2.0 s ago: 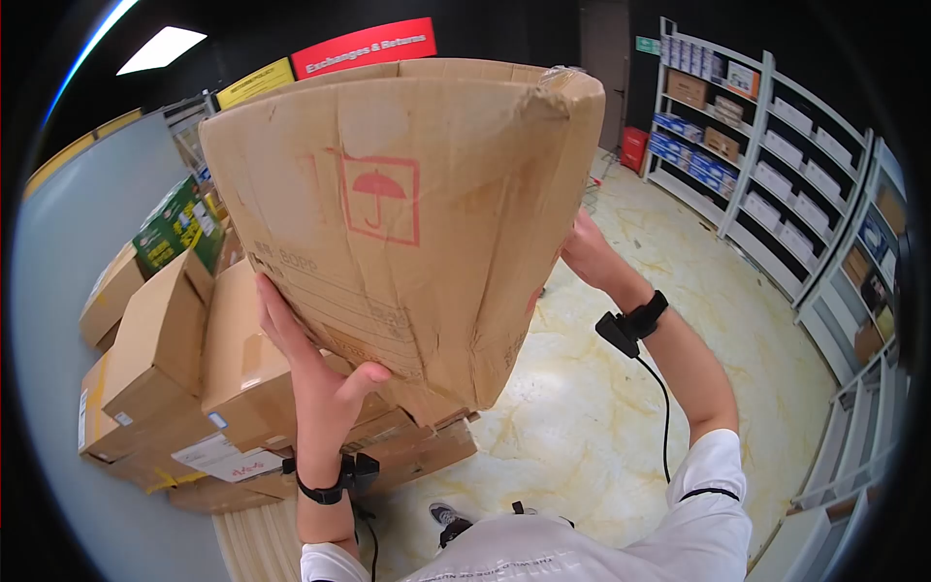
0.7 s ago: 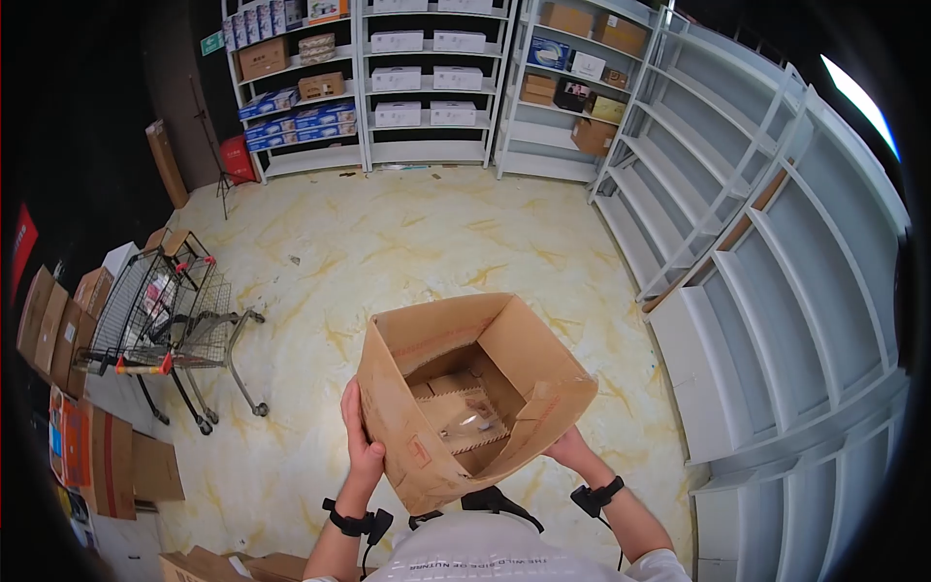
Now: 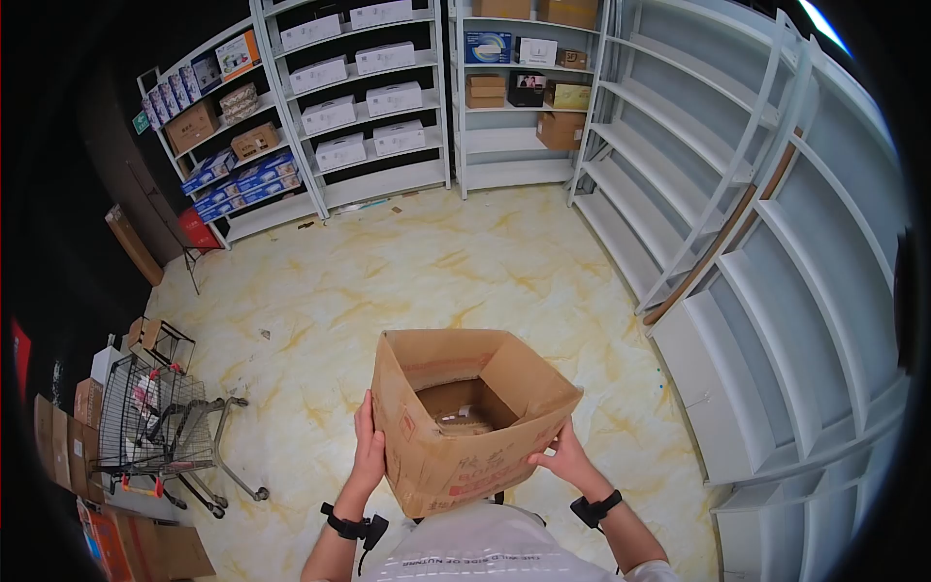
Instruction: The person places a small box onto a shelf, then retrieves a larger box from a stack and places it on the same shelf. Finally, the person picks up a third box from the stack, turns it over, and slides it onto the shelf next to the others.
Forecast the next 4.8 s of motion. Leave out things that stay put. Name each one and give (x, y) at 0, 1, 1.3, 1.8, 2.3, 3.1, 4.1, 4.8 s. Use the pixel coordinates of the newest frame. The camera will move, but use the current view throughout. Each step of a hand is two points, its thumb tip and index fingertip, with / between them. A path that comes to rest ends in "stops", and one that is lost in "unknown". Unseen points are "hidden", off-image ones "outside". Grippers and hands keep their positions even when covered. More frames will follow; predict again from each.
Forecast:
open worn cardboard box: (468, 416) (525, 189) (540, 158) (546, 140) (535, 129) (540, 122) (521, 132) (520, 132)
left hand: (381, 429)/(367, 391) (472, 182)/(470, 179) (499, 145)/(493, 147) (515, 135)/(507, 147) (521, 134)/(511, 136) (531, 123)/(520, 125) (508, 136)/(498, 133) (508, 131)/(498, 131)
right hand: (525, 460)/(548, 411) (568, 209)/(581, 194) (580, 175)/(586, 171) (574, 153)/(581, 150) (557, 135)/(562, 132) (560, 127)/(561, 125) (535, 131)/(536, 130) (538, 133)/(538, 126)

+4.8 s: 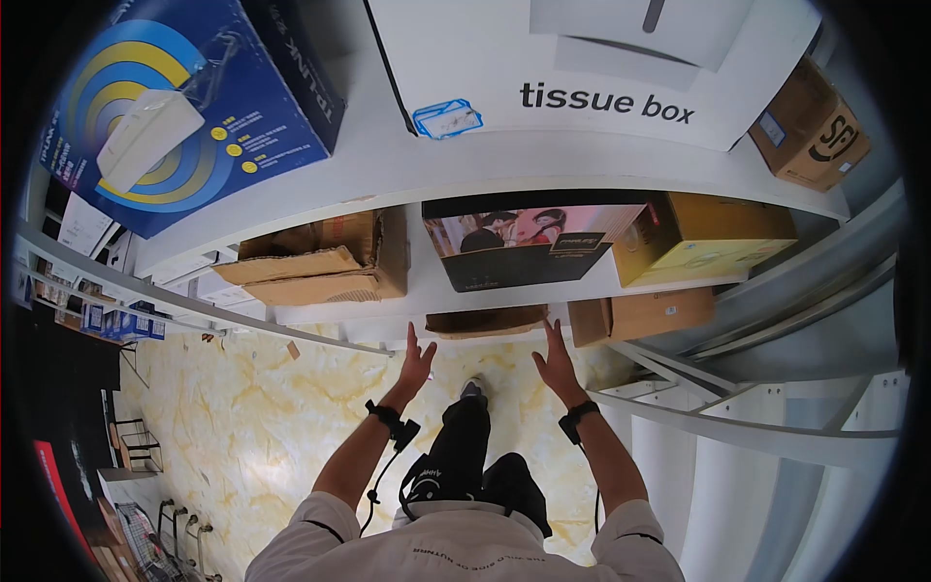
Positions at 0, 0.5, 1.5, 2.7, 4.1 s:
left hand: (434, 343)/(412, 323) (426, 500)/(418, 476) outside outside unknown
right hand: (535, 355)/(549, 318) (546, 498)/(536, 485) outside outside outside

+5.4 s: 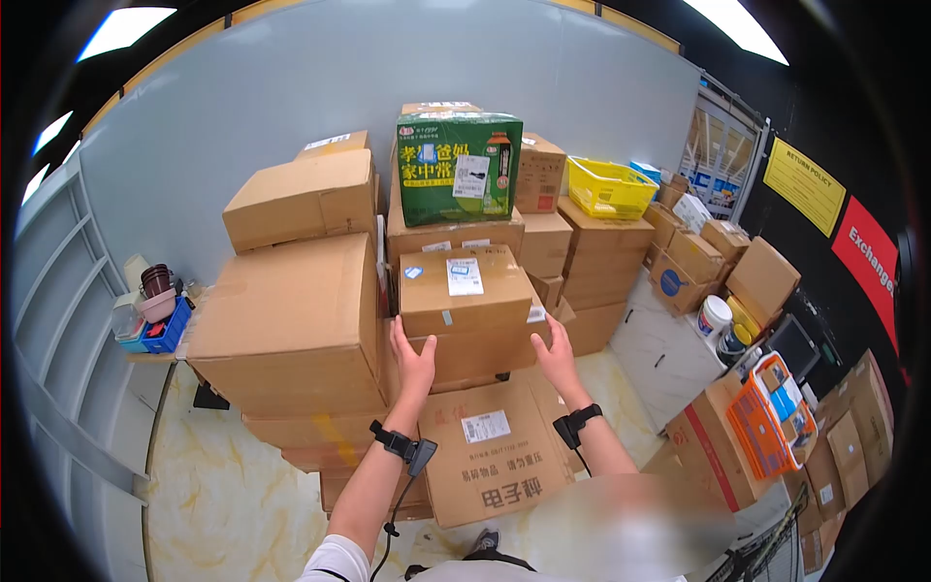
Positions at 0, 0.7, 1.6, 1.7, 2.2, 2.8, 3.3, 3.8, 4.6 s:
flat cardboard box with white and blue labels: (464, 291) (489, 307) outside outside hidden hidden hidden hidden hidden
left hand: (434, 337)/(397, 315) (445, 351)/(422, 333) (471, 561)/(501, 522) outside/(513, 567) unknown
right hand: (534, 336)/(548, 315) (553, 316)/(559, 315) outside outside unknown

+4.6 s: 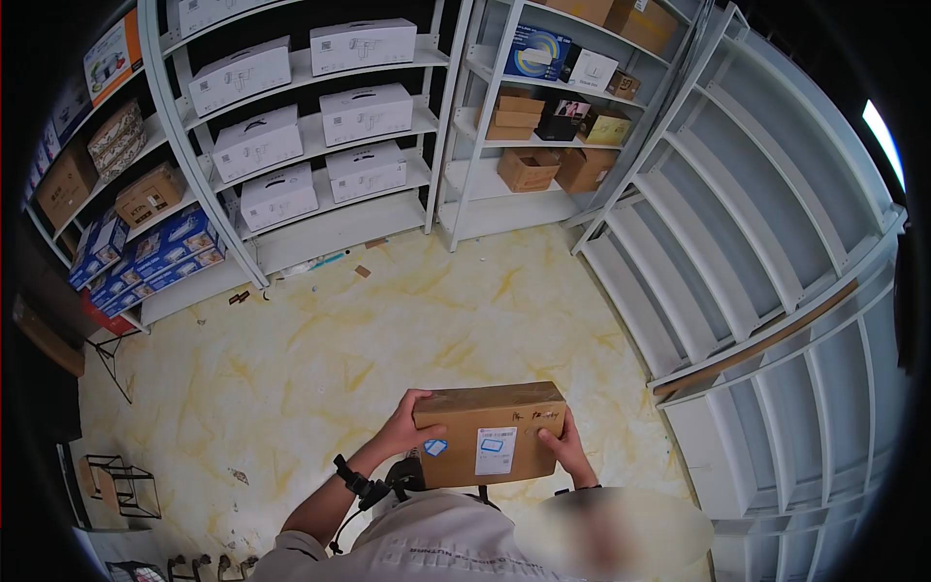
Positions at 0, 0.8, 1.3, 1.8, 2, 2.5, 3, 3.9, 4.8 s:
flat cardboard box with white and blue labels: (489, 434) (534, 253) (536, 190) (517, 155) (518, 160) (520, 156) (510, 157) (500, 170) (501, 169)
left hand: (443, 431)/(429, 391) (494, 278)/(510, 238) (519, 207)/(529, 184) (511, 169)/(506, 149) (513, 170)/(502, 154) (513, 163)/(504, 151) (502, 166)/(498, 156) (486, 172)/(480, 172) (486, 172)/(480, 171)
right hand: (539, 433)/(551, 401) (553, 276)/(568, 242) (552, 203)/(557, 185) (572, 197)/(571, 195) (579, 198)/(577, 194) (563, 179)/(562, 170) (539, 171)/(541, 170) (544, 171)/(545, 169) (553, 163)/(554, 157)

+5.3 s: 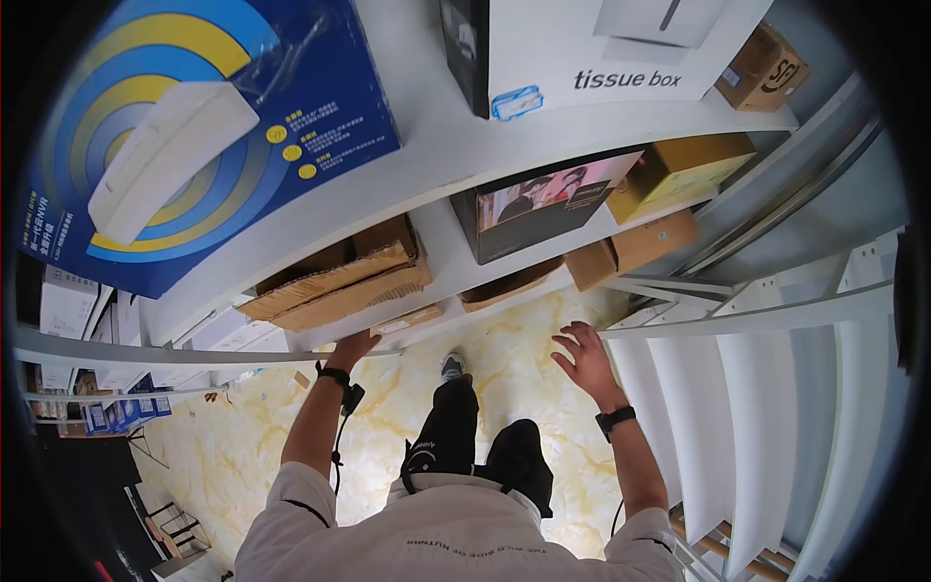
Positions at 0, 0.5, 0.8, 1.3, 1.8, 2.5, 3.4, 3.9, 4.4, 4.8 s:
left hand: (380, 337)/(370, 318) (435, 430)/(440, 401) (505, 474)/(521, 455) (641, 454)/(667, 446) (661, 521)/(672, 525) outside outside outside outside outside
right hand: (556, 356)/(557, 340) (607, 421)/(606, 413) (672, 464)/(671, 454) (721, 540)/(722, 534) outside outside outside outside outside outside

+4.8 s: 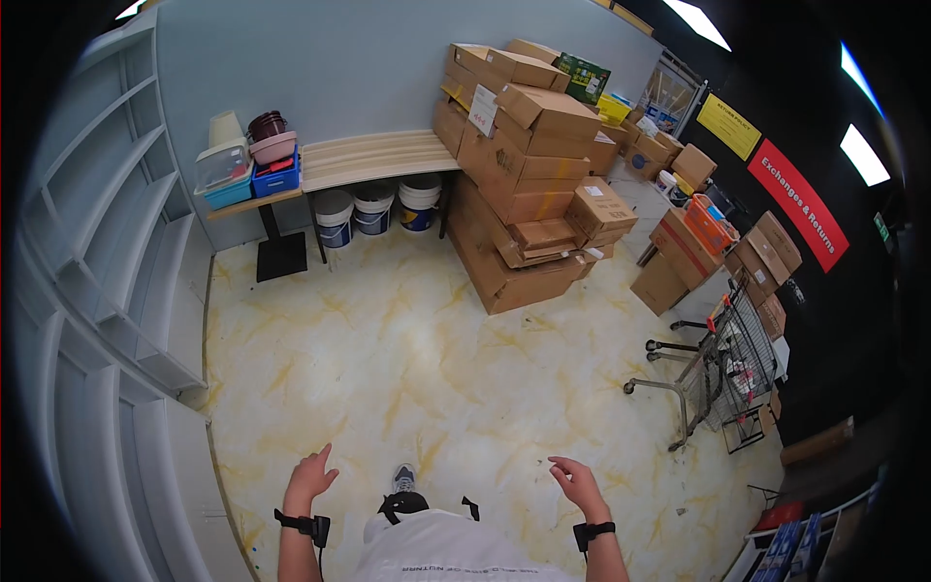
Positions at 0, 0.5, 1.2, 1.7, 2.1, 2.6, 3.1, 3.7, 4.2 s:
large plain taped cardboard box: (548, 119) (548, 119) (548, 119) (548, 119) (549, 120) (542, 124) (535, 131) (486, 188) (473, 265)
left hand: (336, 475)/(326, 444) (442, 329)/(448, 301) (496, 197)/(479, 178) (511, 117)/(495, 120) (516, 118)/(517, 124) (517, 130)/(515, 134) (528, 150)/(521, 147) (517, 241)/(507, 240) (542, 321)/(529, 325)
right hand: (553, 470)/(552, 459) (583, 392)/(582, 387) (605, 253)/(604, 252) (605, 197)/(607, 192) (597, 156)/(601, 152) (586, 148)/(588, 143) (586, 157)/(587, 152) (553, 173)/(540, 162) (511, 211)/(482, 196)

